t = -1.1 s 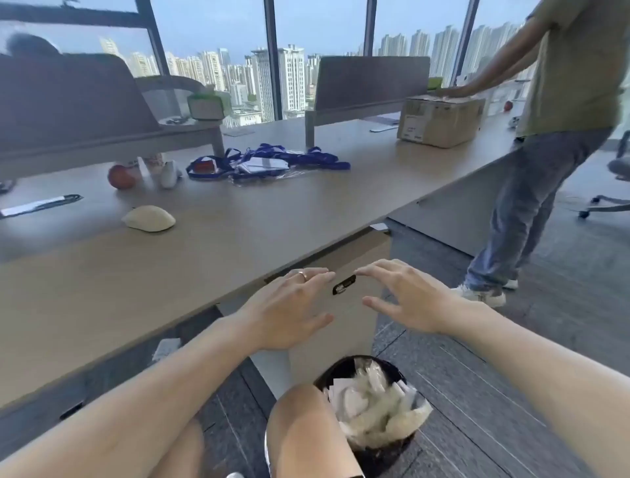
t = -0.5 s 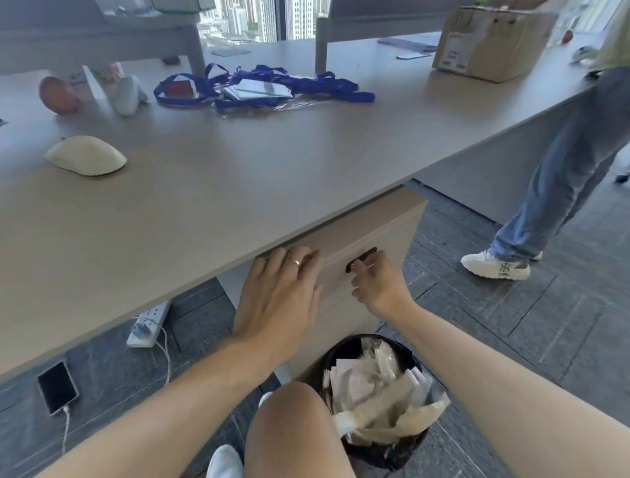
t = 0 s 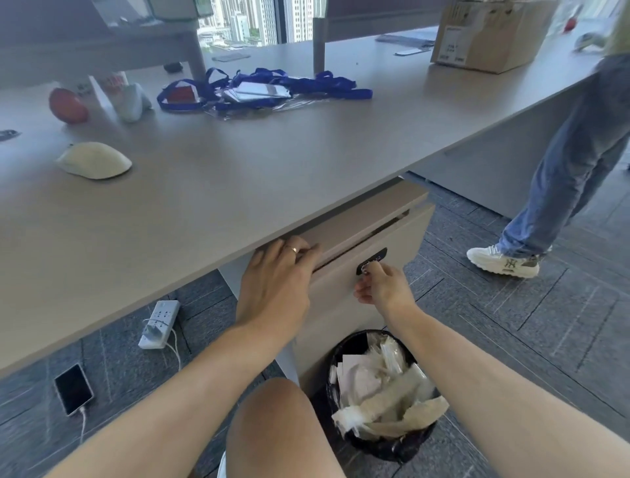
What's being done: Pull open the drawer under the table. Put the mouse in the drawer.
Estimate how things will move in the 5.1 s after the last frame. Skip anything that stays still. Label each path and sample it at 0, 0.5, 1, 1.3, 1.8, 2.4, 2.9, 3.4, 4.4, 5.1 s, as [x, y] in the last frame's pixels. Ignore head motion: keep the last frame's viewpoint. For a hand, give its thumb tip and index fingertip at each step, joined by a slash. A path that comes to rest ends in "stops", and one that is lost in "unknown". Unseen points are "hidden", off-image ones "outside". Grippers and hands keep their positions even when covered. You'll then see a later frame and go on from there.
beige wooden drawer with black lock: [358, 270] [396, 308] [409, 320] [407, 321] [399, 321] stops
cream computer mouse: [94, 161] [94, 161] [94, 161] [94, 161] [94, 161] [94, 161] [80, 162] [135, 164] [426, 258] [386, 293]
left hand: [287, 281]/[314, 244] [286, 289]/[316, 242] [282, 285]/[318, 244] [283, 286]/[316, 244] [293, 243]/[303, 186] [44, 242]/[40, 204] [34, 220]/[36, 197] [36, 219]/[37, 194] [377, 329]/[346, 233] [370, 340]/[341, 230]
right hand: [370, 269]/[361, 278] [458, 346]/[444, 358] [499, 374]/[480, 387] [500, 377]/[481, 390] [499, 296]/[542, 331] [86, 175]/[112, 159] [63, 178]/[59, 144] [133, 176]/[114, 150] [422, 279]/[431, 223] [397, 314]/[393, 280]

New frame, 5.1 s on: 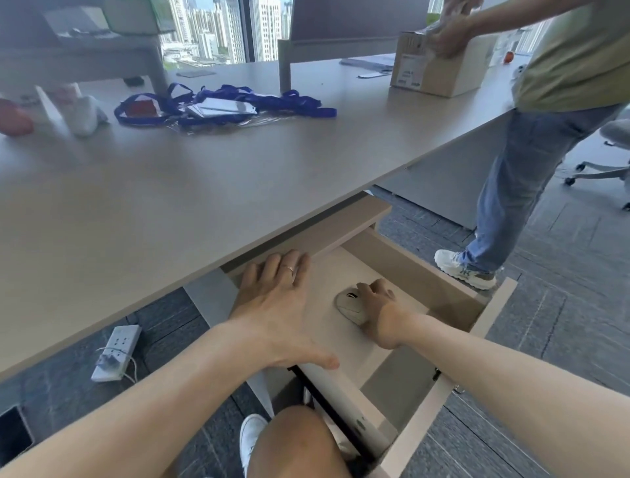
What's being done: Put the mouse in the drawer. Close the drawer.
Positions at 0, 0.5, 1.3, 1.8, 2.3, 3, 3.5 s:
beige wooden drawer with black lock: [384, 353] [384, 353] [382, 345] [382, 338] [354, 311] [319, 283] [314, 282]
cream computer mouse: [356, 306] [359, 303] [377, 321] [377, 321] [377, 321] hidden hidden
left hand: [339, 356]/[308, 246] [340, 357]/[308, 247] [343, 364]/[295, 253] [340, 355]/[277, 264] [319, 306]/[285, 262] [284, 308]/[277, 272] [260, 303]/[277, 270]
right hand: [368, 327]/[362, 293] [362, 316]/[362, 288] [442, 327]/[477, 283] [460, 325]/[452, 336] [404, 285]/[401, 290] [345, 251]/[344, 253] [327, 256]/[330, 253]

